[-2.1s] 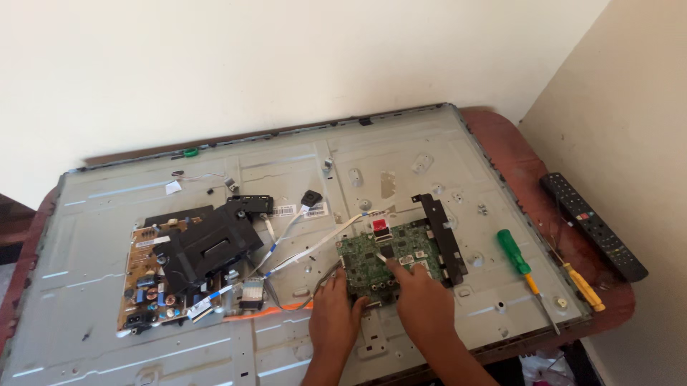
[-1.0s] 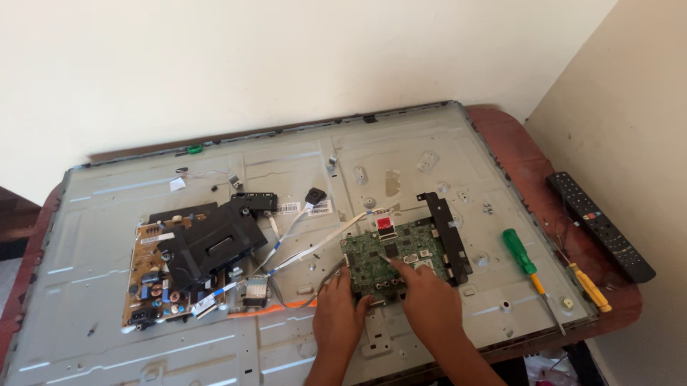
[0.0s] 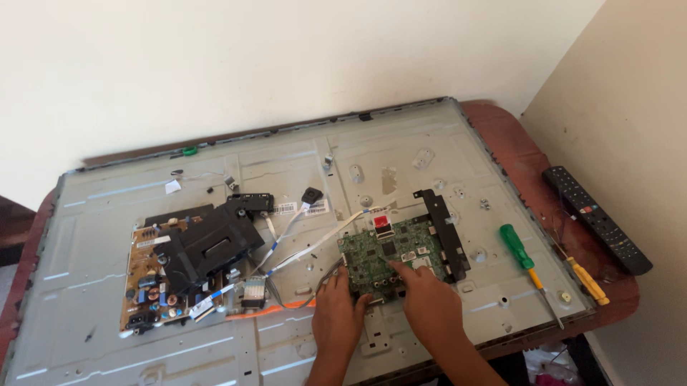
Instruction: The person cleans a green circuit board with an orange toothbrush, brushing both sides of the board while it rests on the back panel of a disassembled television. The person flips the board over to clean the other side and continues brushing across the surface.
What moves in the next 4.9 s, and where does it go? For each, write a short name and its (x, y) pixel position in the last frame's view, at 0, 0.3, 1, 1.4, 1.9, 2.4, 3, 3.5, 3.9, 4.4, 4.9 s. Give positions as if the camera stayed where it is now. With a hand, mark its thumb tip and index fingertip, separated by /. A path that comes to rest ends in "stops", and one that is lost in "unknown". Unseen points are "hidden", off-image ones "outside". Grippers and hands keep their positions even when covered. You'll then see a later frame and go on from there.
thin red and black tool with white tips: (405, 272) (404, 273) (405, 278) (407, 276) (395, 268) (401, 272) (399, 272) (406, 267) (409, 268) (494, 262) (499, 290)
right hand: (413, 285)/(393, 258) (411, 285)/(393, 260) (413, 288)/(395, 263) (412, 287)/(393, 259) (400, 277)/(384, 260) (402, 281)/(386, 260) (405, 286)/(385, 260) (406, 272)/(393, 256) (410, 273)/(397, 257) (491, 268)/(490, 253) (522, 285)/(530, 272)

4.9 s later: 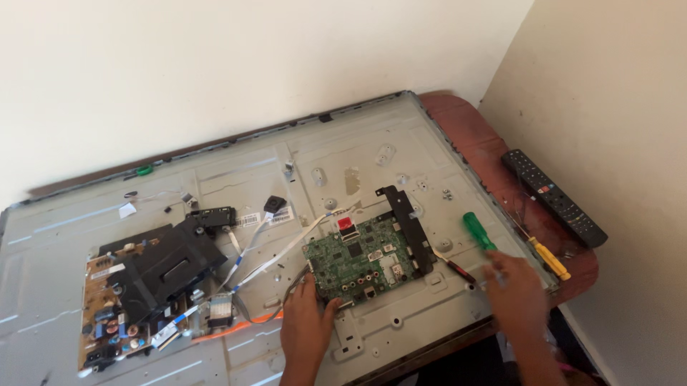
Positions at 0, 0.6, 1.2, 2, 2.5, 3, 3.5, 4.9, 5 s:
orange toothbrush: (246, 324) (246, 324) (215, 341) (398, 255) (386, 281) (401, 254) (383, 266) (372, 258) (376, 250)
left hand: (338, 300)/(307, 271) (339, 302)/(310, 276) (340, 304)/(308, 277) (341, 304)/(314, 264) (339, 305)/(314, 260) (338, 304)/(313, 260) (349, 304)/(311, 261) stops
right hand: (484, 268)/(490, 254) (333, 315)/(326, 308) (223, 340)/(221, 332) (406, 266)/(398, 255) (404, 276)/(391, 265) (411, 273)/(394, 249) (394, 290)/(377, 254) (388, 282)/(370, 247) (385, 279)/(368, 243)

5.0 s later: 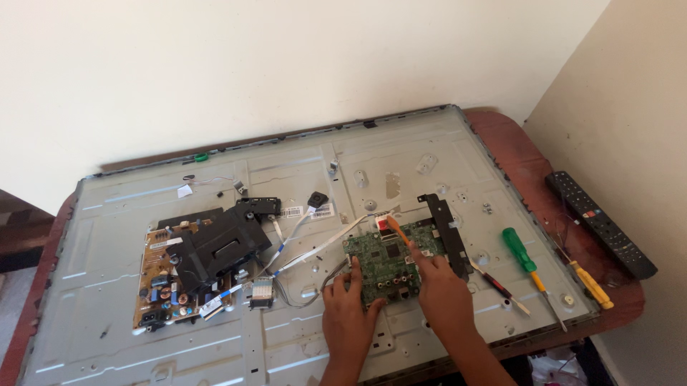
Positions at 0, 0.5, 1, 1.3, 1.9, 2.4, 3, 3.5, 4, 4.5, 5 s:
orange toothbrush: (415, 252) (392, 272) (388, 261) (391, 261) (381, 261) (377, 269) (410, 272) (427, 268) (449, 248) (431, 263) (451, 269)
right hand: (421, 281)/(408, 244) (405, 296)/(386, 263) (397, 286)/(385, 254) (403, 286)/(388, 253) (396, 285)/(374, 255) (399, 286)/(373, 258) (433, 288)/(414, 270) (445, 290)/(427, 260) (456, 273)/(441, 239) (450, 286)/(435, 257) (463, 293)/(446, 261)

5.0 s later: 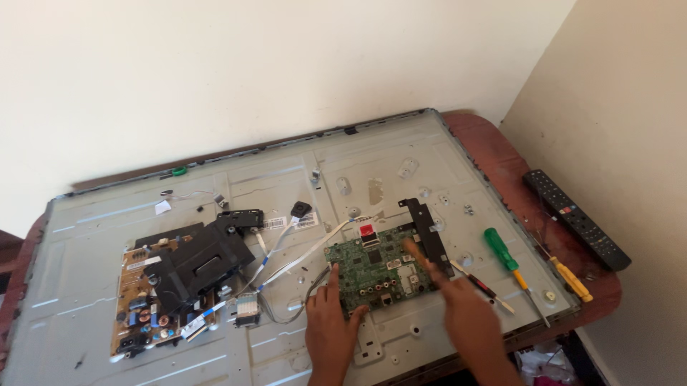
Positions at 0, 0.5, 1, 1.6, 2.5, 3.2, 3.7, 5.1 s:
orange toothbrush: (435, 273) (438, 276) (415, 280) (413, 290) (402, 288) (410, 290) (388, 290) (431, 285)
left hand: (367, 311)/(332, 262) (366, 311)/(330, 263) (366, 311)/(330, 262) (364, 308)/(330, 261) (366, 310)/(331, 260) (367, 308)/(331, 258) (341, 304)/(305, 258) (371, 313)/(336, 260)
right hand: (448, 297)/(430, 265) (451, 293)/(430, 267) (438, 298)/(414, 279) (435, 309)/(413, 291) (425, 296)/(400, 284) (435, 300)/(404, 285) (411, 297)/(385, 289) (454, 288)/(424, 280)

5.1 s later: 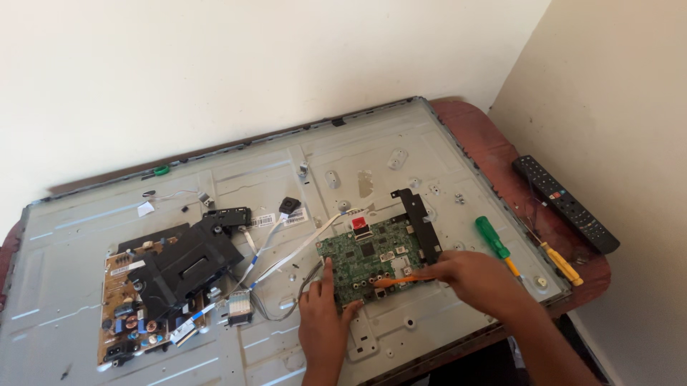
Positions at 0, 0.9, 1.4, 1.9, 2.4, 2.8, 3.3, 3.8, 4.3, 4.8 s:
orange toothbrush: (421, 277) (432, 280) (413, 284) (415, 284) (409, 288) (401, 286) (410, 283) (432, 263) (435, 236) (429, 228)
right hand: (443, 279)/(414, 272) (461, 292)/(428, 275) (443, 295)/(412, 277) (437, 295)/(411, 278) (432, 297)/(405, 279) (429, 296)/(399, 277) (434, 295)/(406, 278) (449, 280)/(435, 265) (454, 255)/(439, 230) (441, 245)/(430, 221)

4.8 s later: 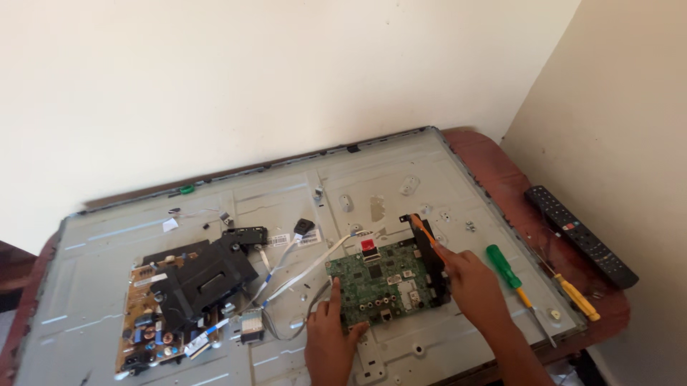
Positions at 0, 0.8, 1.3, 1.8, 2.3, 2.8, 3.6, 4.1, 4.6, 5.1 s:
orange toothbrush: (441, 252) (465, 259) (483, 282) (480, 286) (486, 305) (494, 314) (434, 267) (436, 263) (438, 276) (449, 313)
right hand: (454, 269)/(442, 245) (476, 283)/(466, 254) (500, 315)/(483, 285) (493, 316)/(481, 285) (503, 337)/(487, 305) (517, 347)/(495, 316) (444, 295)/(435, 262) (449, 294)/(437, 257) (449, 305)/(438, 271) (470, 347)/(445, 305)

